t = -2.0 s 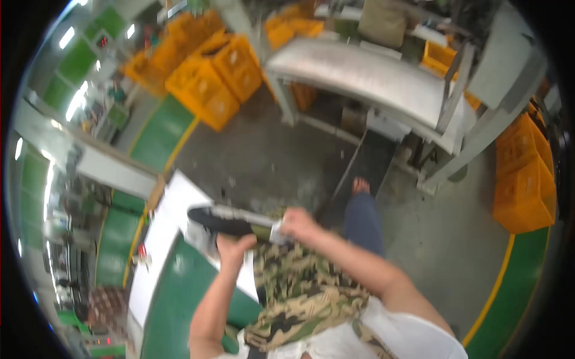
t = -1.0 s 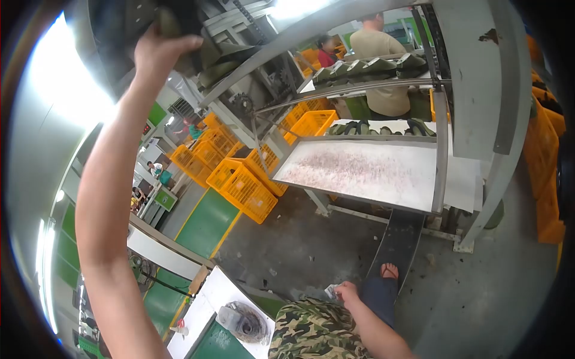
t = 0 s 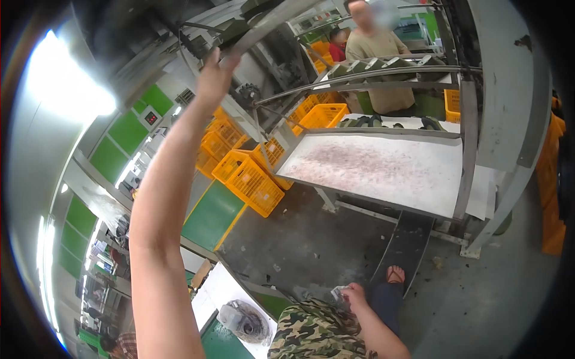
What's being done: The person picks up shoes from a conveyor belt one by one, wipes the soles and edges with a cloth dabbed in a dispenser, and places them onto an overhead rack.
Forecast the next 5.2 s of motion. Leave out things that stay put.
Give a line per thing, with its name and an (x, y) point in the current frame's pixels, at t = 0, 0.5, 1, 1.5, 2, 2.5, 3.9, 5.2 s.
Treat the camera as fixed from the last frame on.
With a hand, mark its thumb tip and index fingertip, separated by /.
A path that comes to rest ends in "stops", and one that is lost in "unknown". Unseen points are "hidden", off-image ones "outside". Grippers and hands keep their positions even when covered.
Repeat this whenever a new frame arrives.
small stained white cloth: (339, 293) (341, 292) (333, 298) (261, 317) (245, 324) (230, 326) (281, 336) (342, 282)
olive and black flat shoe: hidden outside outside outside (218, 348) (216, 343) (244, 335) (287, 126)
left hand: (238, 61)/(217, 54) outside outside outside (248, 353)/(236, 341) (241, 344)/(230, 334) (253, 344)/(263, 331) (277, 134)/(268, 122)
right hand: (341, 291)/(345, 290) (345, 289)/(345, 289) (333, 294)/(333, 294) (261, 315)/(264, 313) (245, 324)/(249, 322) (229, 325)/(234, 324) (285, 335)/(289, 333) (344, 282)/(348, 283)

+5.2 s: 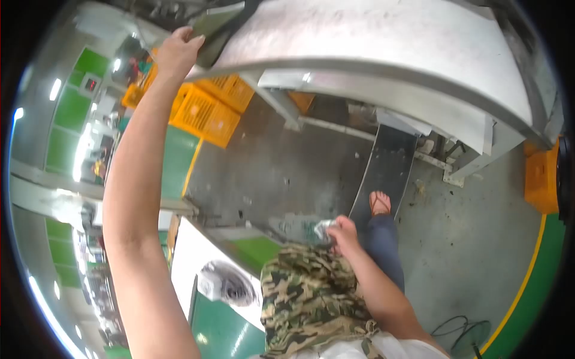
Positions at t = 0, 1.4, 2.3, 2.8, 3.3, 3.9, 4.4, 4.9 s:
small stained white cloth: (324, 230) (226, 295) (223, 303) (218, 316) (177, 321) (197, 312) (266, 278) (312, 237)
olive and black flat shoe: (218, 29) hidden hidden hidden hidden hidden hidden outside
olive and black flat shoe: hidden (286, 354) (217, 336) (215, 341) (200, 330) (213, 334) (218, 285) (36, 163)
left hand: (201, 42)/(188, 31) outside (228, 338)/(218, 330) (219, 339)/(210, 326) (222, 340)/(211, 324) (211, 338)/(219, 317) (213, 286)/(217, 271) (66, 140)/(60, 123)
right hand: (327, 229)/(332, 230) (228, 293)/(228, 293) (224, 302)/(224, 299) (218, 316)/(220, 313) (177, 322)/(178, 319) (201, 310)/(202, 308) (274, 280)/(276, 275) (315, 237)/(320, 235)

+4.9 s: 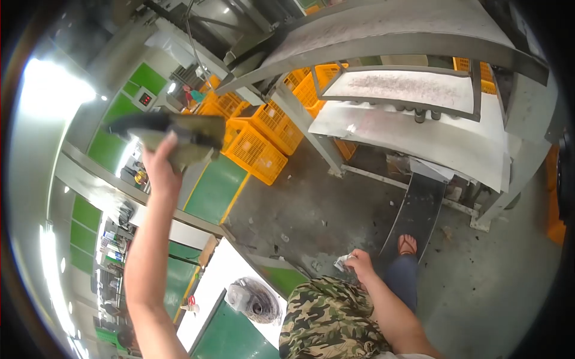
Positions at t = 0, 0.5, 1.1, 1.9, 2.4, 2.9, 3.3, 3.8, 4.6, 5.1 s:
small stained white cloth: (342, 262) (347, 257) (350, 262) (329, 264) (241, 319) (238, 321) (214, 314) (215, 304) (256, 323) (279, 302)
olive and black flat shoe: (171, 136) (256, 26) hidden hidden hidden hidden hidden hidden hidden hidden
olive and black flat shoe: outside outside outside outside (230, 341) (243, 335) (248, 325) (244, 333) (242, 321) (240, 307)
left hand: (173, 135)/(164, 122) (241, 22)/(218, 15) (222, 331)/(213, 326) outside (238, 350)/(231, 341) (254, 343)/(245, 334) (253, 343)/(244, 331) (239, 353)/(244, 336) (231, 331)/(240, 316) (242, 321)/(239, 305)
right hand: (345, 263)/(350, 261) (349, 257)/(354, 256) (354, 259)/(356, 258) (330, 260)/(330, 259) (241, 317)/(243, 314) (235, 318)/(240, 316) (212, 312)/(216, 310) (218, 303)/(220, 302) (258, 321)/(260, 318) (280, 301)/(283, 300)

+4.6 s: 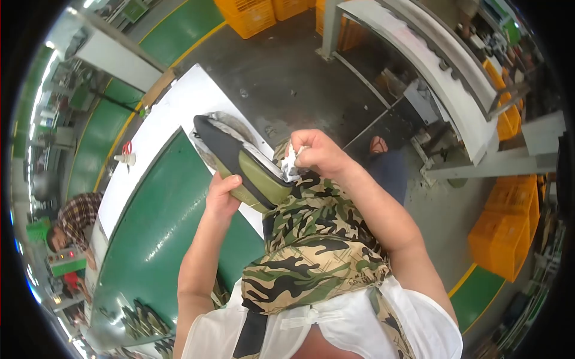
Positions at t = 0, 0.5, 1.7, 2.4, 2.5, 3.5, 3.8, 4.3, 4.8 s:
small stained white cloth: (290, 163) (317, 139) (368, 135) (370, 131) (371, 130) (358, 141) (353, 140) (331, 128) (258, 140)
olive and black flat shoe: (243, 164) (278, 132) hidden hidden hidden hidden hidden hidden hidden
olive and black flat shoe: (204, 278) (204, 278) (204, 278) (204, 278) (204, 278) (204, 278) (219, 268) (216, 262) (194, 195)
left hand: (238, 177)/(244, 155) (270, 158)/(259, 133) unknown
right hand: (296, 160)/(301, 155) (320, 138)/(323, 138) (371, 136)/(374, 136) (372, 131)/(375, 132) (374, 130)/(377, 132) (363, 137)/(364, 137) (359, 136)/(359, 136) (336, 125)/(335, 123) (262, 135)/(266, 133)

